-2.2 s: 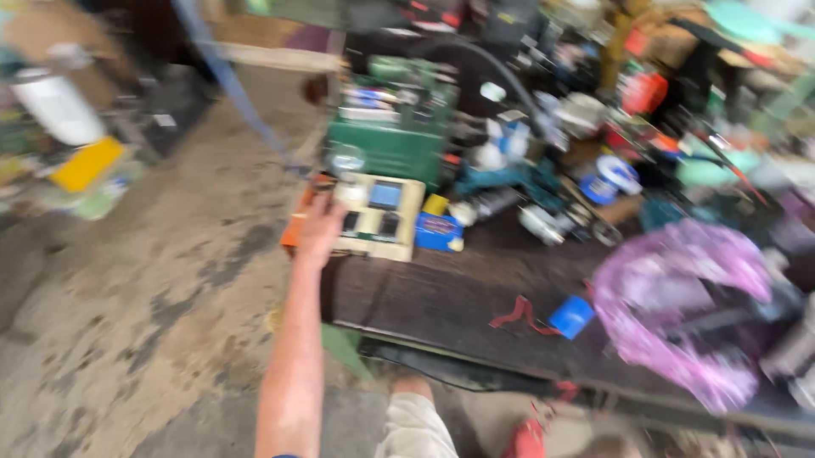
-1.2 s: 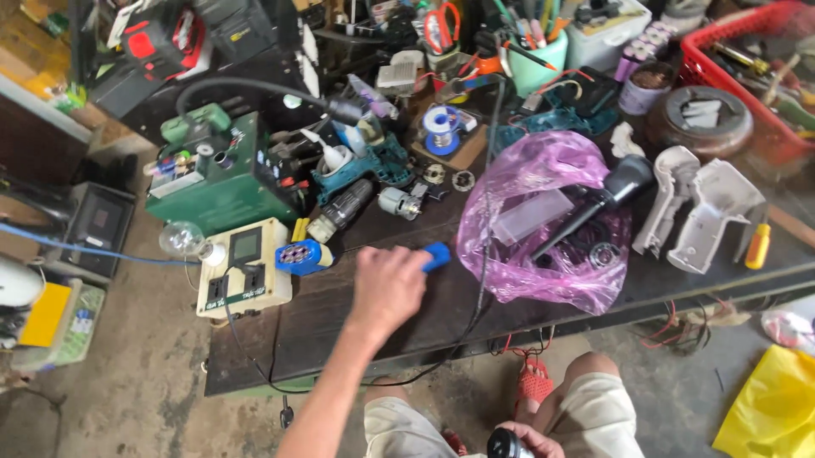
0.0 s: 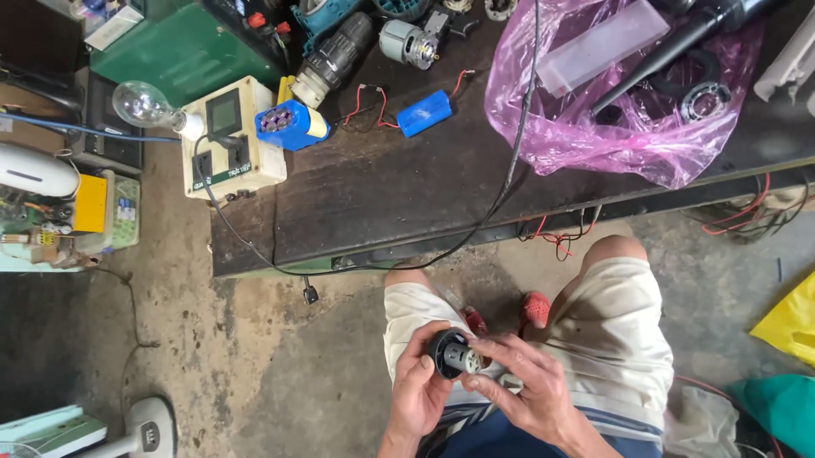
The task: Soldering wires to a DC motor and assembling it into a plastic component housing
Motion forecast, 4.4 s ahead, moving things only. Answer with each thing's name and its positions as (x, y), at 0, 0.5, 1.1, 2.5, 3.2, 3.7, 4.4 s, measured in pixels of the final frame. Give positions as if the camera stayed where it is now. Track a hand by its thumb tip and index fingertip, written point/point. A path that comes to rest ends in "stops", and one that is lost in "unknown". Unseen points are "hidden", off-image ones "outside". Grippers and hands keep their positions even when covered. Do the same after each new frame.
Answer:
small DC motor with black plastic impeller housing: (456, 355) (454, 362) (464, 359) (472, 358) (486, 353) (473, 354) (474, 360)
left hand: (430, 358)/(447, 326) (427, 352)/(449, 339) (464, 372)/(462, 334) (461, 355)/(471, 338) (497, 370)/(492, 333) (487, 371)/(471, 341) (484, 374)/(463, 346)
right hand: (467, 383)/(471, 340) (489, 375)/(482, 367) (500, 377)/(488, 376) (496, 383)/(488, 350) (505, 370)/(492, 341) (490, 373)/(471, 321) (492, 383)/(487, 331)

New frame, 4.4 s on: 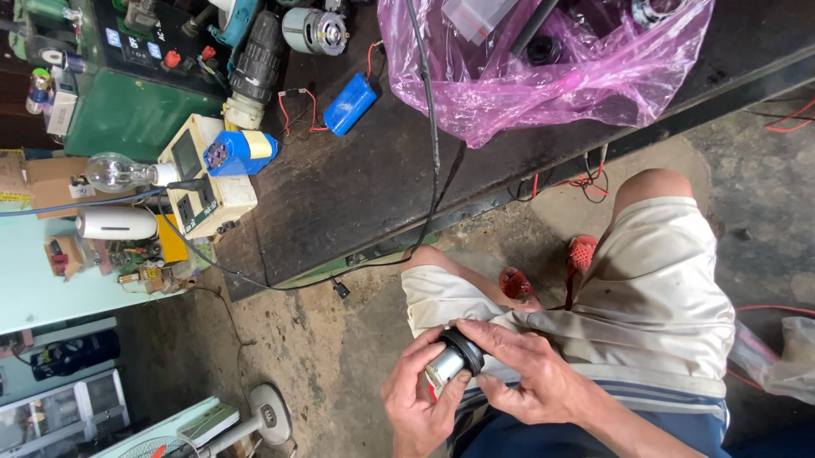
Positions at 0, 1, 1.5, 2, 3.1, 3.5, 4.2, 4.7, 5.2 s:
small DC motor with black plastic impeller housing: (455, 358) (451, 361) (468, 371) (497, 373) (498, 370) (499, 372) (493, 362) (492, 356) (467, 342)
left hand: (464, 373)/(441, 345) (458, 375)/(442, 361) (468, 380)/(459, 376) (509, 388)/(488, 343) (500, 382)/(493, 393) (492, 372)/(504, 399) (494, 379)/(485, 328) (499, 374)/(491, 331) (473, 358)/(461, 347)
right hand: (480, 378)/(467, 324) (480, 388)/(462, 331) (489, 422)/(453, 339) (498, 351)/(487, 354) (507, 347)/(483, 352) (497, 336)/(489, 346) (495, 323)/(497, 335) (491, 313)/(519, 338) (490, 363)/(481, 335)

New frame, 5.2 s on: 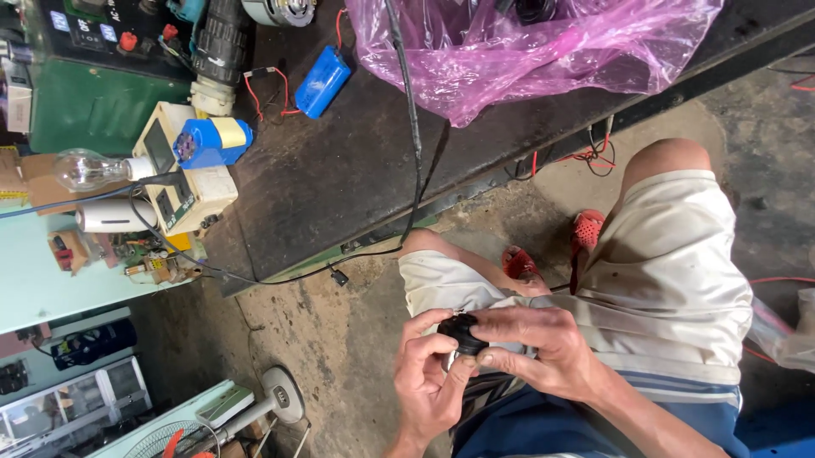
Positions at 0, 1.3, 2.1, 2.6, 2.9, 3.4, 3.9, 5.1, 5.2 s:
left hand: (466, 357)/(454, 345) (469, 340)/(457, 331) (475, 351)/(456, 331) (472, 352)/(454, 324) (480, 348)/(464, 328) (484, 356)/(463, 336) (484, 356)/(465, 336) (472, 357)/(475, 332) (476, 362)/(476, 336)
right hand: (486, 360)/(476, 331) (490, 358)/(522, 358) (493, 356)/(515, 352) (494, 352)/(499, 343) (496, 357)/(515, 366) (503, 355)/(534, 363) (504, 356)/(539, 373) (500, 361)/(545, 372) (500, 363)/(544, 378)

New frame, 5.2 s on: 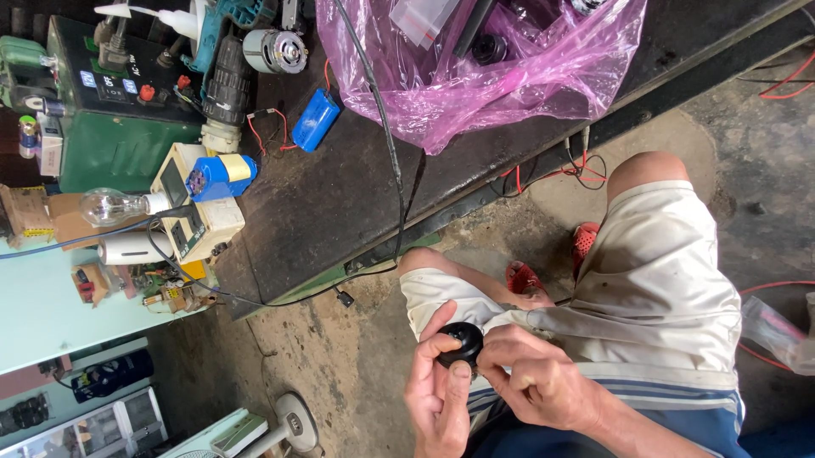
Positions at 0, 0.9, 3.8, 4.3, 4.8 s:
small DC motor with black plastic impeller housing: (460, 346) (456, 349) (422, 344) (435, 350) (453, 366)
left hand: (460, 370)/(461, 346) (468, 380)/(471, 354) (448, 359)/(421, 314) (455, 370)/(438, 319) (464, 386)/(462, 336)

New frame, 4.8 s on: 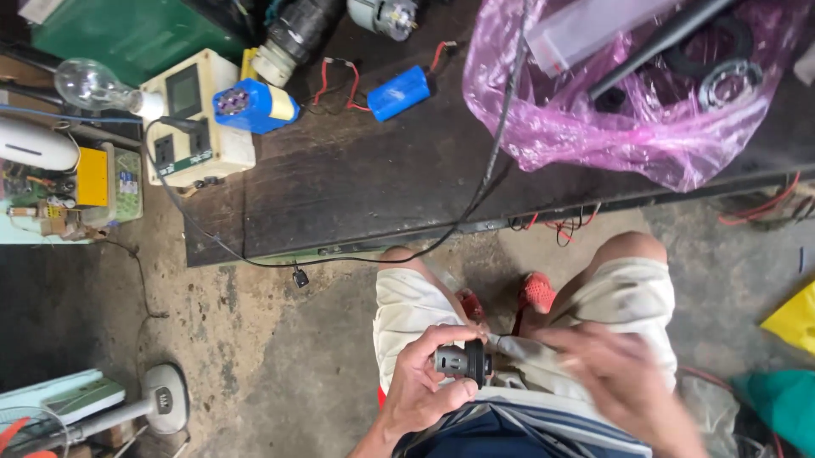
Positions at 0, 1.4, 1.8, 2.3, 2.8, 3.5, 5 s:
small DC motor with black plastic impeller housing: (463, 363) (457, 365) (454, 366) (455, 363) (469, 342) (462, 336) (458, 344)
thin metal prying tool: hidden (488, 376) (484, 374) (485, 376) (497, 365) (486, 355) (479, 358)
left hand: (472, 384)/(477, 336) (466, 393)/(469, 356) (463, 391)/(469, 357) (465, 389)/(467, 351) (475, 371)/(480, 343) (476, 364)/(473, 334) (474, 372)/(473, 347)
right hand: (580, 364)/(561, 360) (492, 383)/(485, 374) (489, 383)/(484, 376) (488, 387)/(486, 378) (499, 372)/(490, 366) (486, 366)/(480, 352) (484, 368)/(483, 353)

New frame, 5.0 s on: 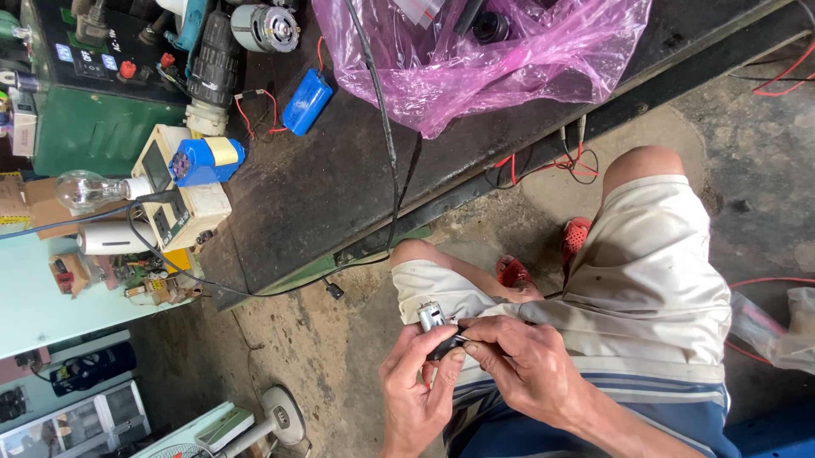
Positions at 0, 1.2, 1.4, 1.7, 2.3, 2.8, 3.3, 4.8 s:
small DC motor with black plastic impeller housing: (438, 331) (451, 340) (450, 341) (452, 343) (455, 343) (458, 347) (461, 347) (469, 335)
thin metal prying tool: (463, 340) (472, 341) (472, 340) (473, 340) (476, 347) (467, 333) (468, 330) (482, 322)
left hand: (459, 355)/(456, 329) (441, 347)/(460, 347) (445, 351)/(461, 345) (446, 353)/(462, 344) (448, 359)/(464, 348) (442, 341)/(466, 341) (441, 335)/(468, 340) (465, 353)/(470, 329)
right hand: (470, 349)/(467, 333) (466, 347)/(471, 348) (469, 349)/(470, 347) (472, 348)/(473, 349) (475, 354)/(477, 354) (473, 341)/(476, 345) (475, 338)/(476, 341) (486, 330)/(483, 331)

